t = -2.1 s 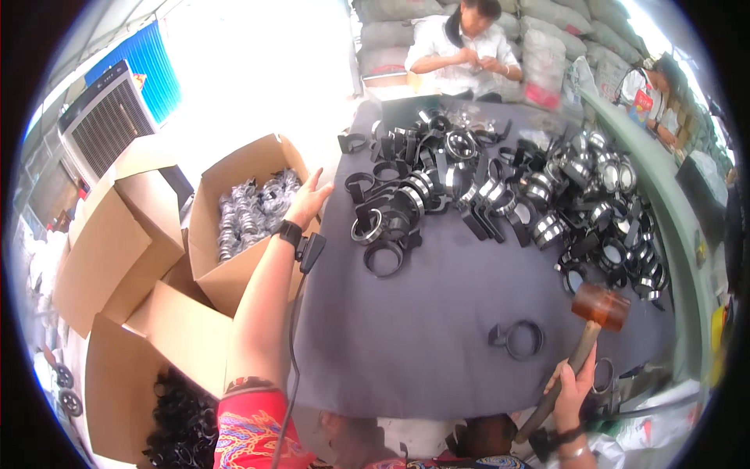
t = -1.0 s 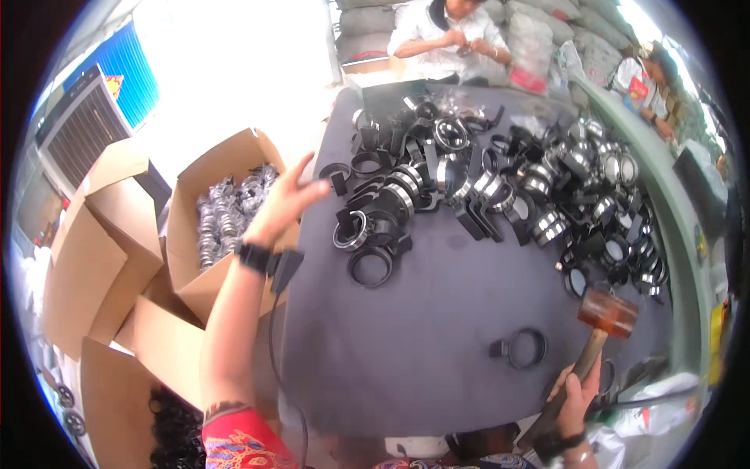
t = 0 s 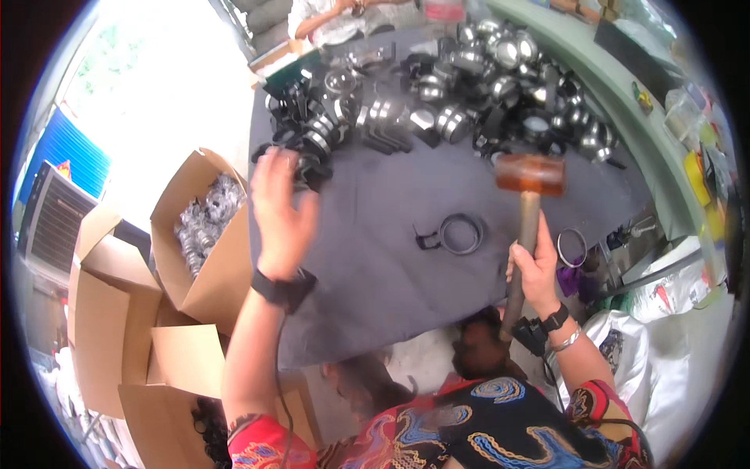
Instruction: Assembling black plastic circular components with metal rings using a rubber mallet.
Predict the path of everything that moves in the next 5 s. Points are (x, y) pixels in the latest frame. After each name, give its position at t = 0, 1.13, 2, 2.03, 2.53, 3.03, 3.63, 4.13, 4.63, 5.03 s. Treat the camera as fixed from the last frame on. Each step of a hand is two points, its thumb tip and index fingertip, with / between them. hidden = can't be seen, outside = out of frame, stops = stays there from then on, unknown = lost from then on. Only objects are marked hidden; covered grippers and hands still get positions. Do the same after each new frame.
wooden-handled amber mallet: (530, 176) (523, 176) (336, 293) (323, 288) (324, 259) (376, 274) (246, 314) (320, 278) (412, 235) (423, 231)
black handled frame with metal rim: (461, 234) (382, 296) (345, 325) (344, 324) (339, 323) (335, 323) (339, 320) (335, 321) (322, 334) (327, 331)
left hand: (305, 194)/(293, 154) (390, 334)/(386, 347) (346, 362)/(355, 365) (345, 360)/(355, 364) (346, 357)/(357, 364) (344, 360)/(355, 367) (349, 356)/(360, 362) (349, 357)/(360, 363) (327, 363)/(339, 365) (324, 360)/(337, 366)
right hand: (520, 250)/(535, 206) (507, 246)/(523, 204) (413, 352)/(384, 299) (406, 354)/(375, 299) (389, 331)/(369, 271) (425, 361)/(408, 312) (342, 369)/(289, 340) (381, 338)/(358, 289) (476, 281)/(482, 252) (580, 289)/(580, 282)

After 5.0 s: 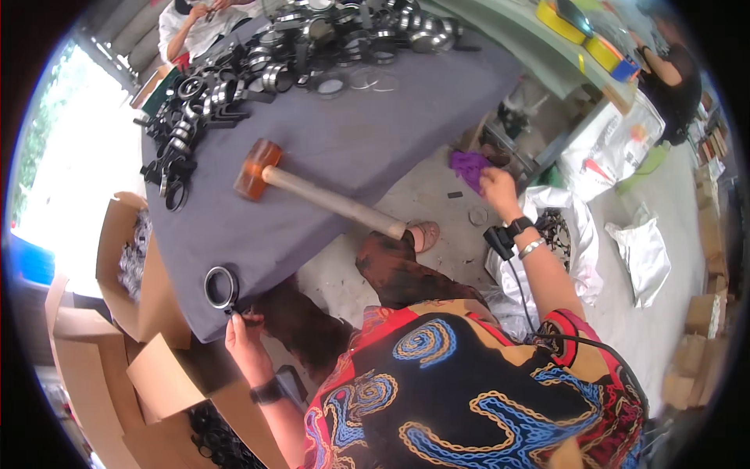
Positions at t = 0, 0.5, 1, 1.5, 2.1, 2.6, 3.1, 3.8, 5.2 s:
wooden-handled amber mallet: (258, 169) (258, 169) (258, 169) (258, 169) (263, 164) (201, 257) (150, 225) (282, 159) (283, 167)
black handled frame with metal rim: (220, 287) (235, 267) (275, 238) (260, 248) (218, 305) (219, 298) (219, 297) (187, 230) hidden
left hand: (233, 318)/(247, 321) (243, 313)/(255, 314) (278, 284)/(291, 290) (269, 285)/(281, 281) (235, 327)/(248, 330) (237, 319)/(248, 322) (238, 319)/(249, 322) (192, 264)/(206, 271) (282, 208)/(248, 184)
right hand: (478, 177)/(477, 172) (475, 165)/(469, 156) (277, 198)/(284, 228) (257, 205)/(261, 233) (311, 195)/(313, 182) (257, 265)/(207, 252) (209, 251)/(159, 232) (334, 191)/(316, 161) (466, 258)/(468, 260)

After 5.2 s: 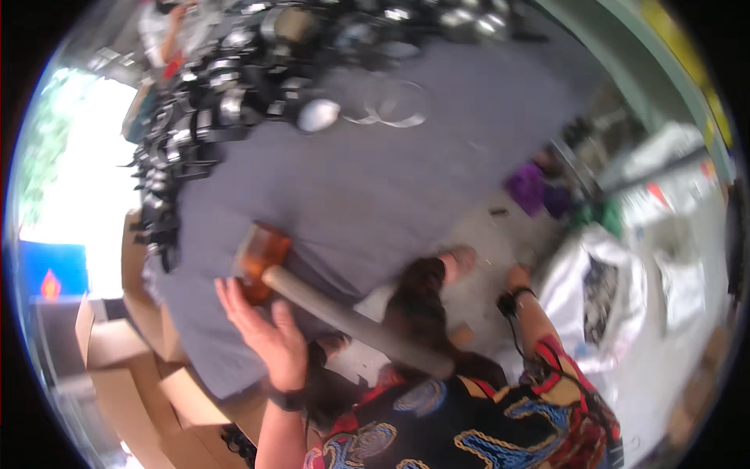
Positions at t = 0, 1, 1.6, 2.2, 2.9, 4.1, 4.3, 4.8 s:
wooden-handled amber mallet: (262, 263) (262, 263) (262, 263) (262, 263) (351, 136) (379, 120) (380, 119) (378, 125)
silver metal ring: hidden (436, 139) (446, 132) (456, 124) stops
silver metal ring: (398, 104) (398, 104) (392, 91) (376, 127) stops
silver metal ring: (361, 102) (361, 102) (387, 90) (376, 138) stops
left hand: (270, 307)/(225, 287) (288, 288)/(241, 270) (292, 280)/(245, 262) (293, 298)/(241, 268) (253, 402)/(249, 396) (282, 414)/(264, 402) stops
right hand: (498, 277)/(500, 278) (453, 159)/(450, 145) (421, 110)/(414, 100) (348, 247)/(365, 216) (436, 140)/(415, 110) (434, 139)/(455, 95) (437, 139)/(456, 95) (429, 147)/(452, 101)

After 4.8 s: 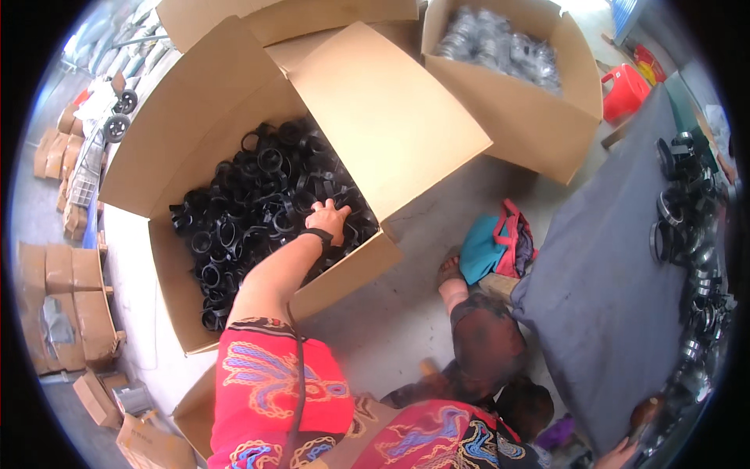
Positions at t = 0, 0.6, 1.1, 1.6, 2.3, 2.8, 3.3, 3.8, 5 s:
wooden-handled amber mallet: (646, 415) (645, 414) (643, 400) (640, 385) (643, 384) (654, 402) stops
black plastic handled frame: hidden hidden hidden hidden (636, 308) (654, 372) (594, 437) (594, 384) (586, 368)
black plastic handled frame: hidden hidden (309, 188) (425, 117) (663, 323) (660, 364) stops
bunch of black plastic frames: hidden hidden (274, 195) (327, 125) (651, 272) (656, 286) (662, 303) stops
silver metal ring: (650, 439) (650, 439) (650, 439) (650, 439) (650, 439) (650, 439) (650, 439) (648, 429) (610, 414)
left hand: (337, 240)/(346, 212) (328, 222)/(341, 211) (293, 211)/(302, 199) (341, 137)/(364, 117) (652, 305)/(672, 303) (665, 368)/(672, 366) (593, 436)/(569, 444) (569, 393)/(554, 397) (556, 380)/(547, 385)
right hand: (628, 435)/(638, 440) (627, 434)/(638, 436) (627, 429)/(636, 429) (624, 421)/(635, 421) (622, 422)/(634, 423) (630, 427)/(657, 419) (601, 437)/(613, 439) (640, 428)/(643, 433) (602, 415)/(624, 401)

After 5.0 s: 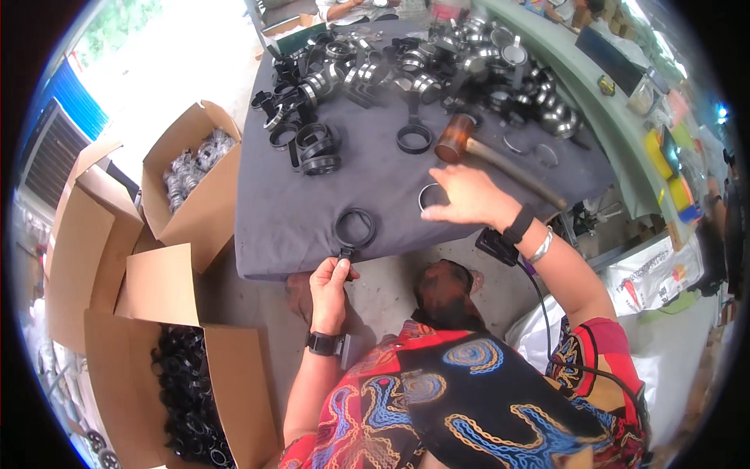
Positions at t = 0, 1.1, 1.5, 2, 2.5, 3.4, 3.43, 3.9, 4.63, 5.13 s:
black plastic handled frame: (355, 227) (357, 231) (352, 236) (355, 206) (359, 175) (358, 143) stops
black plastic handled frame: (414, 138) (414, 138) (414, 138) (414, 138) (418, 137) (394, 219) (389, 223) (366, 238) (365, 231) (369, 231)
silver metal ring: (435, 199) (354, 228) (347, 229) (353, 200) (359, 171) (359, 141) stops
silver metal ring: (517, 142) (517, 142) (517, 142) (517, 142) (517, 142) hidden hidden hidden (450, 171) (366, 228)
left hand: (345, 260)/(351, 269) (354, 260)/(360, 268) (356, 260)/(361, 270) (352, 268)/(359, 273) (349, 203)/(345, 223) (361, 246)/(363, 267) (358, 250)/(361, 271) (348, 268)/(354, 281) (352, 264)/(358, 274) (363, 258)/(368, 269)
right hand: (434, 209)/(439, 178) (382, 235)/(340, 220) (350, 246)/(328, 216) (326, 248)/(319, 218) (419, 166)/(417, 163) (498, 139)/(514, 135) (498, 140)/(514, 137) (498, 141)/(516, 137) (466, 189)/(449, 147) (389, 241)/(354, 214)

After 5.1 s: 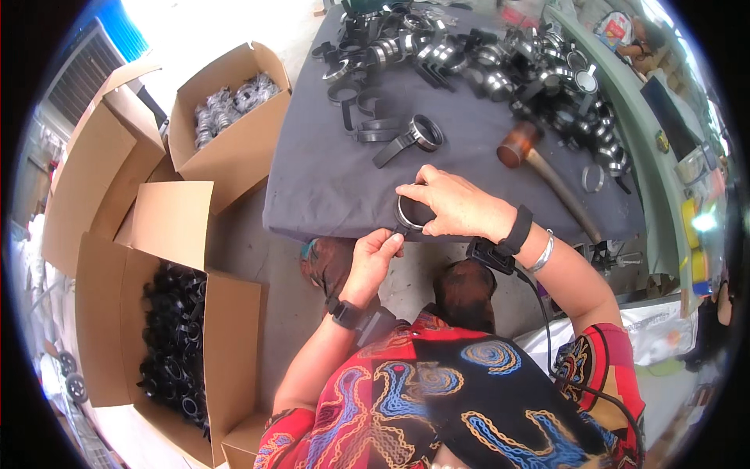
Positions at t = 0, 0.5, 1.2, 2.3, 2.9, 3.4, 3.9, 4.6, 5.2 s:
black plastic handled frame: (414, 212) (404, 214) hidden (420, 136) (433, 139) (446, 142) stops
black plastic handled frame: hidden hidden hidden (375, 128) (392, 166) (447, 175) (384, 207) (386, 205) (391, 205)
silver metal ring: (593, 178) (593, 178) (593, 178) (593, 178) (593, 178) (593, 178) (581, 167) (482, 194) (479, 191)
silver metal ring: (415, 209) (407, 206) hidden hidden hidden (447, 141) stops
left hand: (399, 237)/(401, 250) (399, 238)/(403, 250) (397, 242)/(402, 249) (374, 122)/(370, 129) (363, 130)/(366, 151) (435, 228)/(443, 236) (371, 237)/(378, 254) (371, 236)/(378, 251) (378, 238)/(384, 251)
right hand: (433, 227)/(404, 191) (406, 221)/(397, 188) (379, 221)/(378, 187) (424, 164)/(427, 122) (422, 171)/(417, 128) (472, 183)/(470, 183) (575, 180)/(581, 181) (480, 216)/(494, 182) (474, 219)/(481, 165)

